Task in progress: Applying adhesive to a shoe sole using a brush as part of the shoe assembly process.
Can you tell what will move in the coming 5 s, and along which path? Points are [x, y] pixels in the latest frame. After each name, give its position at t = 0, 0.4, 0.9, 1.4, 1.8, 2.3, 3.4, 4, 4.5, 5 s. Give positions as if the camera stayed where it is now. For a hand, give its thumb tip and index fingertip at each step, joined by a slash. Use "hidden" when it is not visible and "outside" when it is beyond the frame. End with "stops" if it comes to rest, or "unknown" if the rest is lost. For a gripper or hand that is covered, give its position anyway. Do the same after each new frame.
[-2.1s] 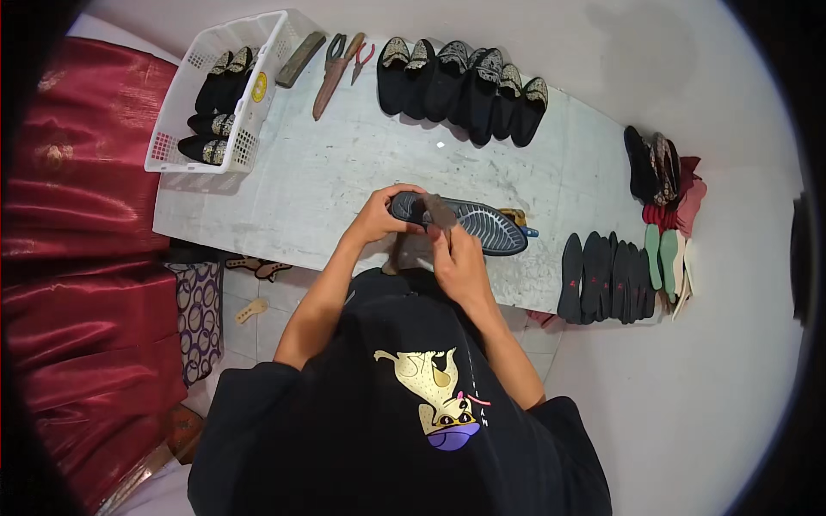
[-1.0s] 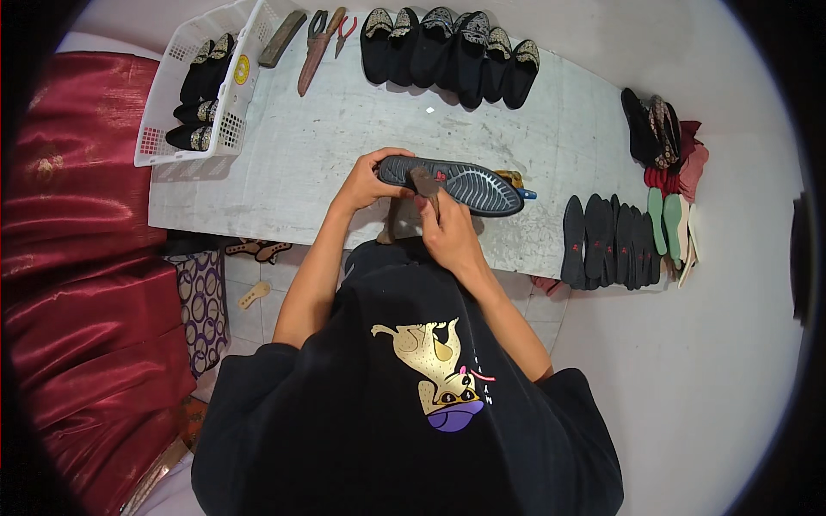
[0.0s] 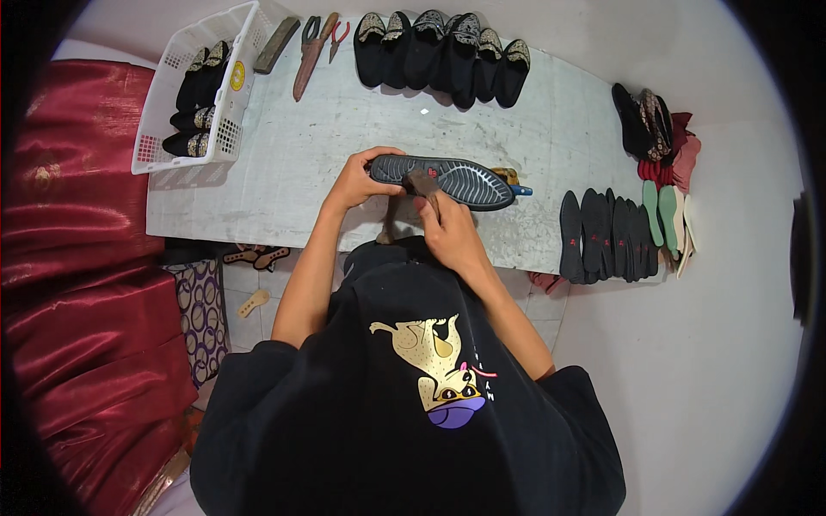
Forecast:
black loafer with grey patterned toe: [441, 181] [431, 178] [430, 179] [417, 175] [418, 176] [418, 177] [419, 178] [421, 178] [419, 181] [413, 180]
wooden-handled cobbler's hammer: [432, 200] [433, 188] [436, 197] [444, 192] [446, 199] [457, 195] [456, 213] [479, 209] [475, 211] [483, 207]
left hand: [402, 195]/[403, 158] [394, 196]/[393, 157] [413, 188]/[420, 155] [400, 198]/[399, 155] [413, 196]/[421, 153] [412, 206]/[432, 158] [416, 208]/[448, 162] [421, 206]/[447, 162] [434, 212]/[445, 163] [439, 212]/[445, 165]
right hand: [420, 199]/[428, 209] [421, 187]/[428, 198] [427, 199]/[434, 209] [430, 193]/[434, 201] [439, 204]/[440, 208] [446, 197]/[447, 205] [442, 217]/[442, 223] [466, 207]/[465, 215] [467, 212]/[465, 220] [471, 206]/[470, 211]

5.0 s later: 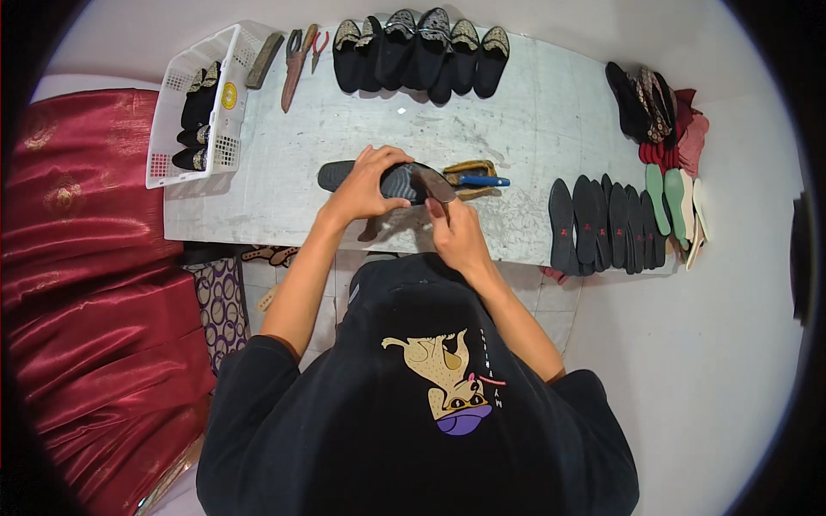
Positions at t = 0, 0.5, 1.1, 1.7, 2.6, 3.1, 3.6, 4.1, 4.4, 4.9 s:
wooden-handled cobbler's hammer: [443, 201] [448, 210] [452, 206] [454, 204] [442, 216] [432, 206] [423, 196] [423, 178] stops
left hand: [408, 208]/[411, 162] [415, 208]/[416, 164] [415, 207]/[433, 172] [411, 203]/[427, 162] [409, 198]/[411, 153] [391, 192]/[391, 150] [403, 193]/[400, 152] [380, 196]/[377, 149] [360, 193]/[358, 157] [361, 195]/[359, 159]
right hand: [427, 201]/[432, 206] [437, 208]/[434, 224] [445, 206]/[438, 219] [446, 199]/[440, 215] [429, 215]/[431, 221] [420, 206]/[422, 222] [410, 188]/[417, 192] [411, 176]/[418, 190] [405, 173]/[415, 187] [408, 180]/[419, 205]

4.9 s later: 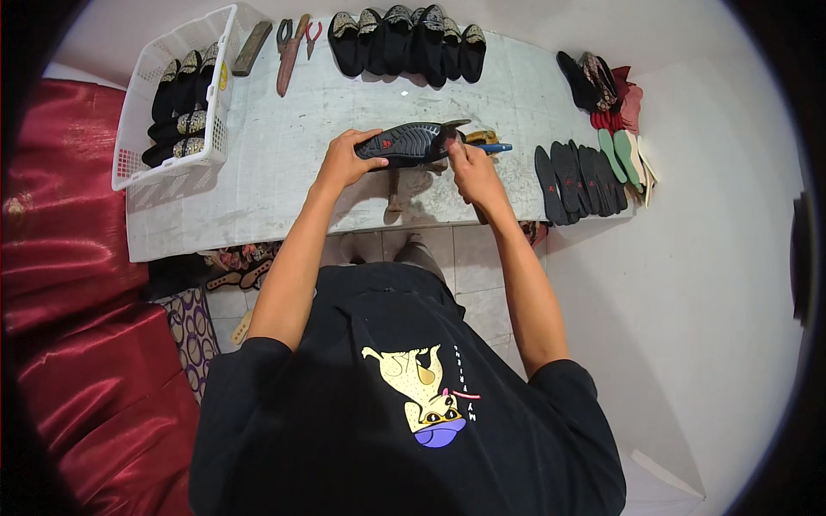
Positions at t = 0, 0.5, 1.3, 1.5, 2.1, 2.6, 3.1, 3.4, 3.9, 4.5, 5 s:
black loafer with grey patterned toe: [394, 146] [398, 143] [402, 145] [408, 148] [417, 142] [419, 145] [413, 141] [412, 142] [425, 143] [437, 143] [445, 144]
wooden-handled cobbler's hammer: [460, 142] [456, 150] [447, 141] [446, 156] [437, 132] [448, 118] [469, 129] [459, 139] [452, 144] [462, 142] [459, 148]
left hand: [386, 167]/[379, 133] [387, 165]/[381, 131] [389, 166]/[383, 132] [395, 166]/[392, 132] [402, 157]/[401, 123] [395, 160]/[393, 125] [393, 160]/[391, 125] [395, 161]/[392, 125] [403, 161]/[397, 124] [412, 157]/[399, 128] [423, 158]/[410, 128]
right hand: [451, 139]/[455, 165] [447, 148]/[453, 168] [438, 144]/[444, 164] [440, 153]/[443, 170] [434, 136]/[438, 158] [442, 114]/[440, 135] [464, 128]/[459, 140] [453, 133]/[451, 150] [445, 139]/[448, 159] [458, 136]/[461, 163] [453, 138]/[454, 164]

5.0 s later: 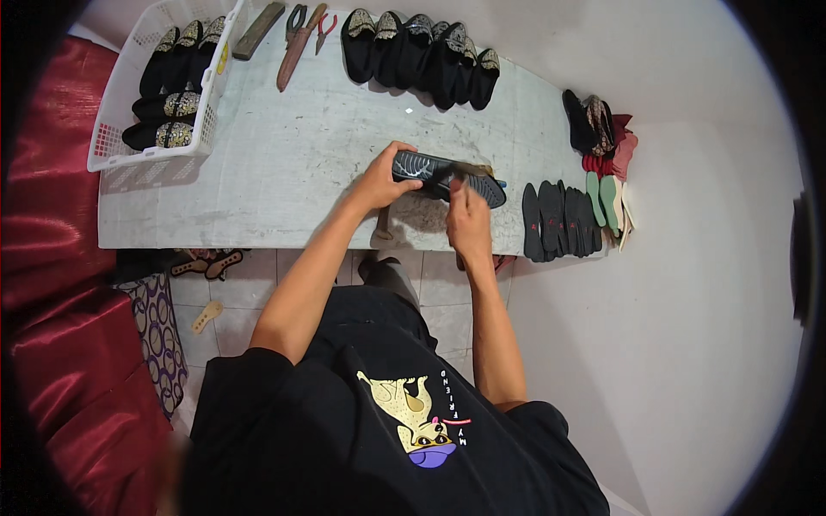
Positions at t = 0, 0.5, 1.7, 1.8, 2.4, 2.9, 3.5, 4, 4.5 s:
wooden-handled cobbler's hammer: [461, 190] [460, 180] [448, 182] [448, 177] [432, 177] [426, 165] [429, 167] [432, 166] [434, 179]
right hand: [458, 180]/[452, 203] [455, 174]/[452, 199] [438, 174]/[439, 188] [437, 173]/[439, 187] [420, 175]/[422, 185] [418, 160]/[423, 179] [421, 157]/[421, 177] [425, 159]/[421, 176] [425, 172]/[424, 186]

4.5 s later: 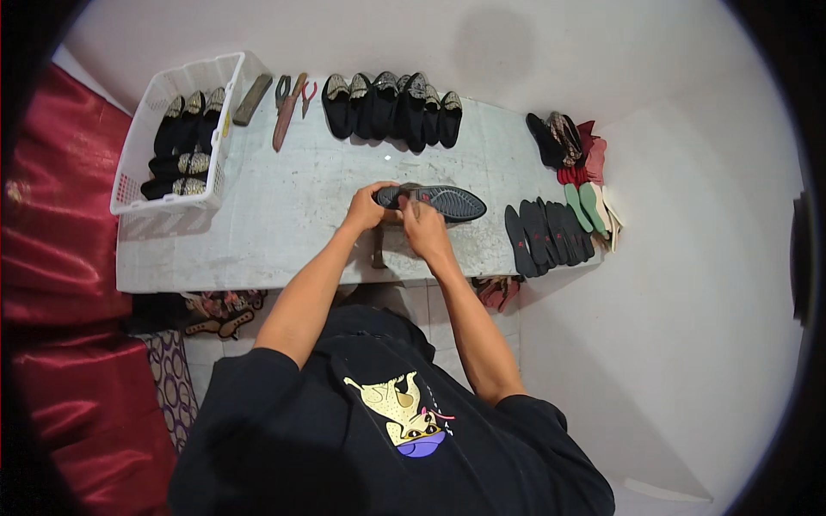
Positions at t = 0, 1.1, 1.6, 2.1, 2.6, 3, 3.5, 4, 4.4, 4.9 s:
black loafer with grey patterned toe: [429, 201] [405, 205] [391, 203] [390, 210] [385, 210] [396, 204] [409, 205] [411, 201] stops
wooden-handled cobbler's hammer: [413, 205] [417, 195] [425, 200] [434, 198] [446, 199] [458, 210] [464, 228] [455, 225] [461, 229] [478, 249]
left hand: [399, 216]/[393, 188] [381, 223]/[373, 193] [365, 227]/[355, 197] [365, 237]/[349, 209] [362, 235]/[347, 209] [375, 225]/[363, 197] [394, 228]/[387, 180] [415, 224]/[407, 187] [412, 231]/[404, 186] [460, 275]/[453, 259]
right hand: [403, 199]/[406, 214] [411, 188]/[421, 219] [417, 192]/[423, 215] [425, 189]/[429, 210] [436, 192]/[440, 217] [446, 204]/[449, 227] [445, 229]/[453, 237] [442, 233]/[448, 228] [451, 240]/[456, 228] [469, 255]/[474, 252]

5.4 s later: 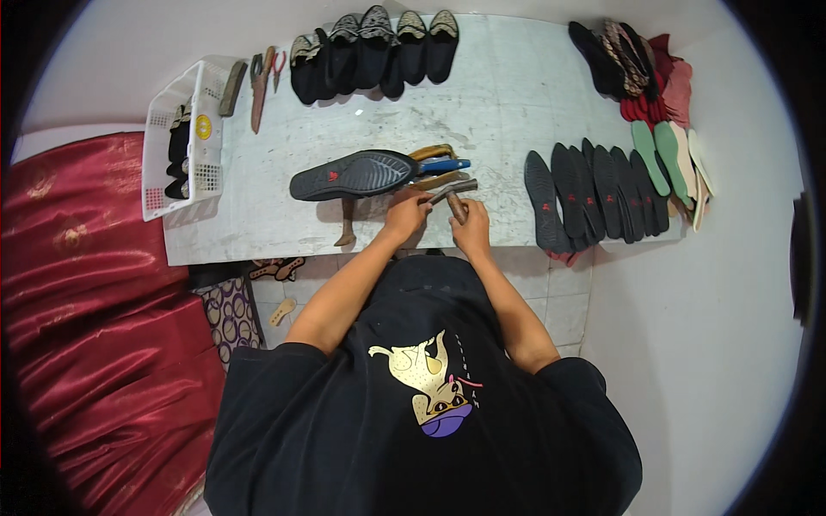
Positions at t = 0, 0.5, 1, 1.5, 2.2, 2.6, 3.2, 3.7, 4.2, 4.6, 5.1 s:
black loafer with grey patterned toe: [354, 175] [354, 175] [363, 173] [358, 173] [376, 159] [368, 153] [314, 151] [223, 180] [180, 174] [175, 145] [210, 116]
left hand: [431, 203]/[429, 192] [365, 224]/[361, 208] [333, 196]/[330, 172] [327, 197]/[327, 174] [317, 146]/[329, 146] [291, 166]/[315, 153] [241, 151]/[266, 152] [185, 176]/[205, 170] [159, 166]/[169, 168] [160, 121]/[171, 123] [211, 72]/[214, 82]
right hand: [450, 218]/[459, 202] [415, 191]/[428, 162] [413, 182]/[419, 155] [417, 179]/[418, 160] [456, 153]/[458, 137] [451, 126]/[452, 130] [390, 132]/[395, 127] [272, 156]/[271, 159] [199, 167]/[201, 166] [184, 159]/[194, 149] [210, 150]/[224, 146]

